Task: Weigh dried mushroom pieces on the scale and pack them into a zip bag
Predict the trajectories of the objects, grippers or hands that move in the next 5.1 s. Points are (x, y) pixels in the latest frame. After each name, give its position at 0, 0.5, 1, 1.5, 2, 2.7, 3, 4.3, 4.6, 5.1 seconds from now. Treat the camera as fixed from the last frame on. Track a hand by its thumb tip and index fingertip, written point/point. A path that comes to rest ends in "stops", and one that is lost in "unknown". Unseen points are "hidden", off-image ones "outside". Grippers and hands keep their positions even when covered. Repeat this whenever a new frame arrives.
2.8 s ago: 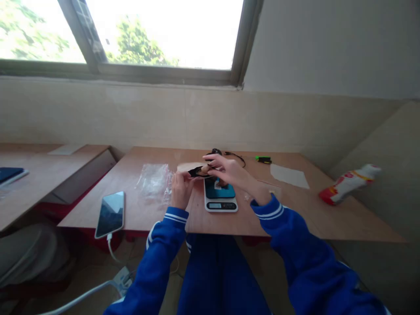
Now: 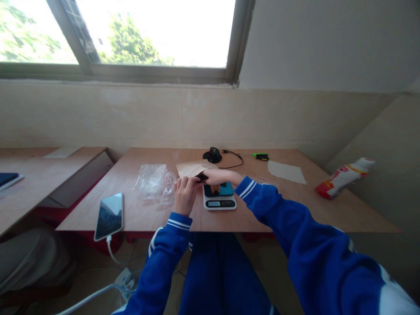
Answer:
brown paper pouch with red label: (191, 172) (190, 170) (191, 167) (192, 167) (192, 166) (197, 157) (197, 155) stops
large dark dried mushroom piece: hidden hidden (200, 170) (203, 171) (199, 168) (196, 141) (194, 137) (230, 188) stops
small dark dried mushroom piece: hidden hidden hidden hidden hidden (223, 154) (232, 187) (268, 225) (267, 222) (267, 208)
left hand: (201, 183)/(199, 181) (196, 180)/(188, 174) (197, 175)/(188, 167) (197, 175)/(195, 167) (193, 169)/(193, 167) (189, 144)/(188, 144) (188, 137)/(186, 138) (229, 200)/(231, 194) (229, 236)/(233, 235) (230, 258)/(232, 261)
right hand: (202, 183)/(197, 184) (203, 182)/(196, 176) (208, 168)/(204, 169) (207, 178)/(202, 169) (207, 170)/(202, 165) (224, 154)/(225, 150) (232, 184)/(233, 182) (274, 221)/(272, 218) (270, 215)/(271, 213) (270, 202)/(271, 202)

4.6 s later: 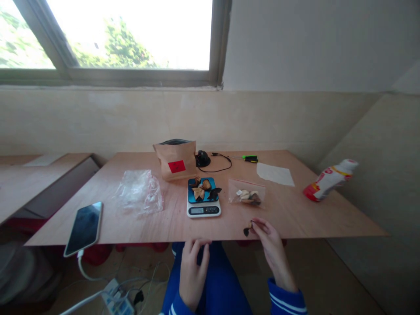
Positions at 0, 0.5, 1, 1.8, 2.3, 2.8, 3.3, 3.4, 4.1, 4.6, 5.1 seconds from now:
clear zip bag: hidden hidden hidden hidden hidden hidden hidden hidden (143, 193) (144, 190) (186, 192)
small dark dried mushroom piece: (247, 230) (250, 214) (249, 211) hidden hidden (249, 213) stops
curled brown dried mushroom piece: (195, 183) (195, 183) (195, 183) (195, 183) (212, 187) (237, 193) (242, 207) (242, 211) stops
left hand: (206, 247)/(211, 246) (210, 270)/(213, 273) (207, 265)/(211, 268) (209, 264)/(214, 268) (208, 264)/(213, 268) (209, 265)/(214, 269) (210, 267)/(214, 270) (210, 267)/(214, 270) (182, 242)/(185, 240) (162, 198)/(162, 200) (180, 204)/(185, 201)
right hand: (251, 222)/(254, 219) (253, 207)/(256, 206) (250, 205)/(251, 203) (209, 183)/(208, 179) unknown

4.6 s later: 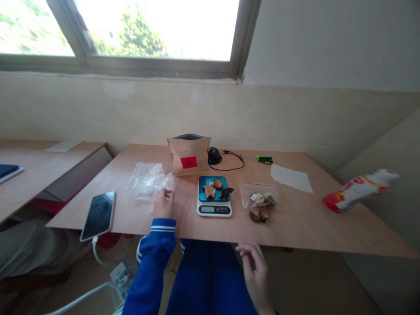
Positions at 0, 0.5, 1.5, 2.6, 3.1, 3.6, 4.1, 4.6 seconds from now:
clear zip bag: (156, 184) (202, 191) (189, 185) (186, 190) (187, 187) (185, 192) stops
tan star-shaped dried mushroom piece: (210, 191) (210, 191) (210, 191) (208, 192) (195, 186) (187, 201) stops
round brown dried mushroom piece: (218, 183) (218, 183) (218, 183) (218, 183) (217, 183) (215, 184) (214, 175) (205, 178)
large dark dried mushroom piece: (226, 193) (226, 193) (208, 175) (185, 202) hidden hidden hidden hidden
left hand: (173, 192)/(172, 194) (194, 203)/(199, 199) (191, 184)/(192, 180) (177, 187)/(178, 180) (183, 189)/(184, 182) stops
right hand: (244, 249)/(237, 250) (207, 199)/(206, 198) (222, 167)/(209, 169) (207, 200)/(204, 189) (193, 194)/(193, 180) (214, 179)/(210, 175) (214, 180)/(209, 174) (209, 181)/(202, 177)

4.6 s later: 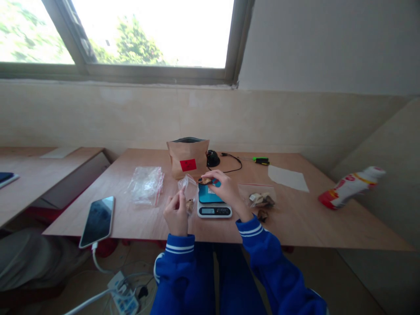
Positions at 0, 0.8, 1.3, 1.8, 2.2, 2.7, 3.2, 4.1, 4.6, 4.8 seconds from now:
clear zip bag: (188, 194) (190, 195) (191, 192) (194, 209) (194, 209) (173, 201) (170, 206) (166, 215) (173, 214) (182, 218)
tan star-shaped dried mushroom piece: (190, 205) (190, 206) (193, 211) (196, 215) (198, 219) (204, 190) (213, 190) (223, 189) stops
round brown dried mushroom piece: (205, 180) (213, 188) stops
large dark dried mushroom piece: hidden hidden hidden hidden (191, 222) (207, 196) (204, 186) stops
left hand: (182, 193)/(183, 186) (182, 195)/(183, 187) (195, 203)/(196, 192) (200, 207)/(203, 197) (176, 204)/(176, 194) (160, 205)/(162, 209) unknown
right hand: (210, 183)/(202, 179) (214, 186)/(204, 181) (191, 209)/(185, 207) unknown

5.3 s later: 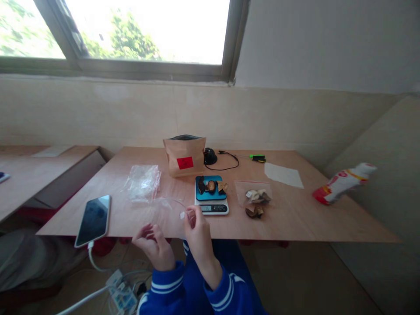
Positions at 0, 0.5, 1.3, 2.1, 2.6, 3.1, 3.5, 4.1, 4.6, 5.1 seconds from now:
clear zip bag: (167, 215) (176, 212) (187, 193) (184, 193) (165, 199) (174, 196) (178, 193) (184, 192) (205, 188) (208, 195)
tan star-shaped dried mushroom piece: (222, 186) (222, 186) (220, 184) (186, 190) (164, 199) (172, 197) (175, 194) (182, 192) (206, 189) (209, 198)
large dark dried mushroom piece: (201, 186) (201, 186) hidden hidden (187, 190) (189, 192) (192, 191) hidden hidden (202, 201)
left hand: (160, 223)/(151, 223) (159, 219)/(160, 210) (177, 185)/(175, 184) (179, 184)/(179, 183) (153, 193)/(153, 191) (160, 192)/(162, 187) (163, 189)/(164, 184) (171, 187)/(171, 183) (186, 194)/(193, 189) (190, 185)/(192, 183)
right hand: (186, 215)/(185, 211) (198, 200)/(197, 197) (216, 183)/(217, 180) (189, 191)/(184, 191) (191, 185)/(186, 183) (185, 196)/(187, 190) (195, 188)/(195, 186) (199, 188)/(201, 175) (214, 191)/(212, 181) (218, 199)/(214, 187)

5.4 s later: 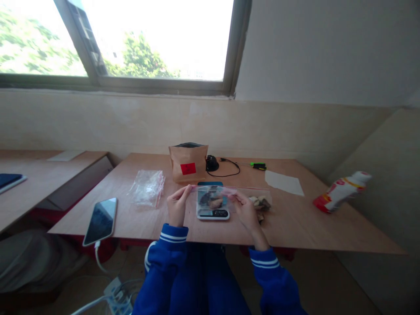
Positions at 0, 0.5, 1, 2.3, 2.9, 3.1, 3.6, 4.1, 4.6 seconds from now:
tan star-shaped dried mushroom piece: (215, 202) (216, 198) (208, 191) (213, 200) (221, 199) (220, 200) hidden hidden hidden
left hand: (191, 186)/(194, 186) (194, 181)/(198, 180) (182, 179)/(185, 182) (192, 184)/(191, 186) (199, 186)/(198, 188) (196, 185)/(197, 189) (206, 188)/(207, 189) (206, 188)/(205, 191) (209, 189)/(208, 191)
right hand: (228, 195)/(222, 192) (236, 193)/(228, 188) (226, 200)/(221, 192) (231, 186)/(226, 188) (241, 184)/(235, 185) (241, 185)/(235, 188) (215, 191)/(213, 189) (212, 189)/(210, 187) (218, 186)/(214, 191)

